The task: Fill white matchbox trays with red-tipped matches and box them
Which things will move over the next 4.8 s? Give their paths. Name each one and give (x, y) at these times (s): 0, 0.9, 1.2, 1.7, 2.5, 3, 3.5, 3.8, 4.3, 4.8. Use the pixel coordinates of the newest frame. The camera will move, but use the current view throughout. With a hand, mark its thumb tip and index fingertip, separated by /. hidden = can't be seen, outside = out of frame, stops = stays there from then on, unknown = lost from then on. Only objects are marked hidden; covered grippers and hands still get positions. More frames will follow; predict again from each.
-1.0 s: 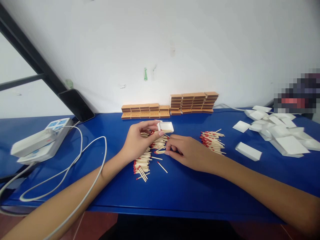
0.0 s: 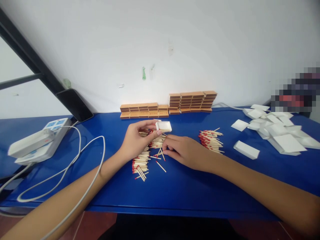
white matchbox tray: (163, 126) (164, 126) (164, 127) (165, 128) (162, 127) (167, 132) (168, 134) (167, 133) (167, 133) (165, 128)
small bunch of red-tipped matches: (159, 154) (161, 154) (161, 155) (161, 156) (170, 135) (169, 134) (170, 136) (169, 137) hidden hidden
left hand: (163, 132)/(160, 123) (164, 132)/(161, 123) (164, 132)/(160, 123) (164, 133)/(161, 124) (162, 133)/(158, 123) (167, 139)/(163, 126) (167, 141)/(165, 130) (167, 140)/(164, 129) (168, 140)/(165, 128) (164, 134)/(161, 124)
right hand: (164, 151)/(167, 154) (169, 150)/(169, 151) (170, 154)/(168, 153) (166, 153)/(169, 155) (176, 133)/(178, 136) (177, 131)/(177, 134) (176, 136)/(171, 136) (176, 139)/(171, 139) (173, 137)/(168, 139) (165, 158)/(165, 161)

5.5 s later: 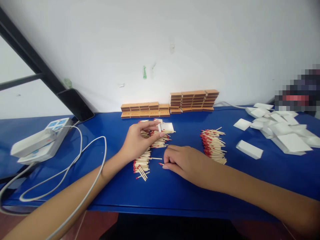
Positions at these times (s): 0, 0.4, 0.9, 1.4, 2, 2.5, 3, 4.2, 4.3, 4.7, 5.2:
white matchbox tray: (166, 127) (165, 127) (165, 126) (167, 129) (171, 135) (169, 132) (169, 131) (164, 124) stops
small bunch of red-tipped matches: (163, 165) (168, 153) (169, 155) (170, 132) (172, 135) hidden hidden hidden hidden hidden hidden
left hand: (166, 134)/(162, 123) (165, 134)/(161, 124) (164, 132)/(161, 122) (167, 136)/(163, 125) (171, 143)/(168, 131) (169, 139)/(166, 127) (169, 138)/(166, 127) (165, 131)/(159, 122) (165, 131)/(159, 122) stops
right hand: (164, 164)/(170, 167) (168, 151)/(172, 154) (168, 153)/(172, 155) (177, 131)/(179, 135) (175, 133)/(176, 136) (176, 132)/(177, 132) (177, 131)/(179, 134) (168, 148)/(169, 148) (168, 147)/(169, 149) (167, 148)/(168, 149) (170, 144)/(172, 147)

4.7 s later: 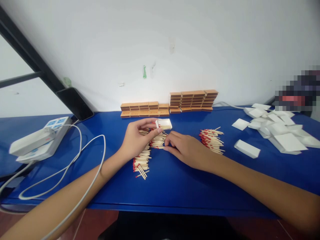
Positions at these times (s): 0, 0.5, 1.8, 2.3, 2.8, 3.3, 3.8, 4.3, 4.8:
white matchbox tray: (164, 124) (163, 124) (167, 127) (162, 122) (162, 122) (161, 123) (168, 133) (169, 133) (163, 123)
small bunch of red-tipped matches: (160, 147) (163, 146) (168, 128) hidden hidden hidden hidden hidden hidden
small bunch of red-tipped matches: hidden hidden hidden (157, 147) (164, 147) (169, 140) (171, 130) (170, 133) hidden
left hand: (164, 131)/(160, 121) (162, 130)/(158, 120) (166, 133)/(162, 123) (162, 129)/(157, 119) (161, 128)/(157, 119) (161, 128)/(156, 120) (168, 139)/(165, 128) (170, 138)/(166, 129) (164, 130)/(158, 121)
right hand: (167, 147)/(168, 148) (169, 143)/(171, 146) (175, 128)/(176, 131) (161, 147)/(161, 149) (168, 146)/(170, 149) (173, 138)/(177, 142) (175, 130)/(178, 133) (176, 130)/(177, 132) (169, 146)/(172, 146)

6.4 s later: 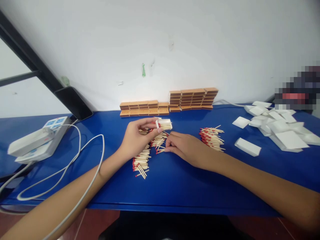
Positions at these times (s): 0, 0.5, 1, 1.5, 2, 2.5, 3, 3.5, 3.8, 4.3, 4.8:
white matchbox tray: (164, 125) (163, 124) (164, 126) (170, 132) (169, 128) (168, 129) (170, 130) (168, 128) (170, 131) stops
small bunch of red-tipped matches: (161, 151) (166, 146) (171, 138) (171, 132) (169, 129) (169, 129) (170, 130) (169, 128) (170, 131) (171, 132) hidden
left hand: (164, 131)/(159, 121) (165, 130)/(159, 121) (164, 133)/(161, 122) (169, 138)/(166, 128) (168, 135)/(164, 125) (168, 134)/(164, 124) (169, 135)/(165, 125) (168, 134)/(164, 123) (170, 139)/(165, 126) (170, 138)/(166, 128) (171, 139)/(168, 129)
right hand: (165, 148)/(169, 150) (172, 143)/(176, 147) (176, 135)/(180, 140) (177, 129)/(181, 132) (177, 127)/(179, 128) (175, 130)/(177, 130) (176, 126)/(178, 129) (174, 129)/(177, 132) (176, 131)/(179, 133) (175, 130)/(177, 132) (174, 134)/(174, 135)

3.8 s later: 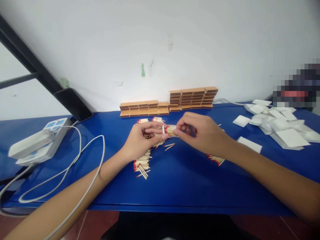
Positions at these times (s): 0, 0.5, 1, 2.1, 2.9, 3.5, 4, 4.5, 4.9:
white matchbox tray: (170, 131) (172, 133) (171, 133) (164, 123) (163, 123) stops
left hand: (170, 139)/(166, 126) (170, 138)/(167, 128) (171, 139)/(169, 129) (166, 129)/(160, 121) (164, 127)/(158, 120) stops
right hand: (176, 131)/(179, 133) (176, 130)/(178, 132) (174, 134)/(174, 135) (174, 143)/(174, 142) (174, 138)/(168, 141) (169, 146)/(171, 146) (166, 141)/(165, 142) (175, 147)/(176, 147) (171, 146)/(174, 149)

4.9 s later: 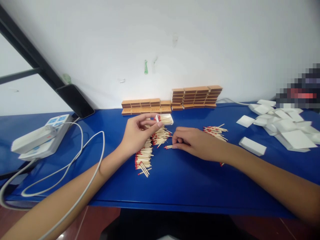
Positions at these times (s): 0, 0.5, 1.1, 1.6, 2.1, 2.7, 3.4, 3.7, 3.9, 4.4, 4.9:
white matchbox tray: (165, 119) (165, 121) (164, 122) (173, 130) (174, 131) (165, 119) stops
small bunch of red-tipped matches: (169, 147) (170, 148) (173, 143) (174, 129) (174, 131) hidden hidden hidden hidden hidden hidden
small bunch of red-tipped matches: hidden hidden hidden hidden hidden hidden (168, 133) (174, 142) (173, 142) (165, 146) (161, 147)
left hand: (165, 123)/(160, 117) (167, 125)/(160, 118) (164, 127)/(160, 118) (171, 137)/(169, 126) (172, 138)/(169, 127) (165, 124)/(159, 117) stops
right hand: (173, 144)/(176, 147) (174, 145)/(177, 149) (178, 139)/(182, 143) (181, 127)/(182, 131) (178, 129)/(179, 131) (171, 138)/(172, 137) (173, 136)/(173, 139) (183, 141)/(185, 143) (177, 142)/(176, 141) (172, 142)/(173, 146) (168, 145)/(170, 149)

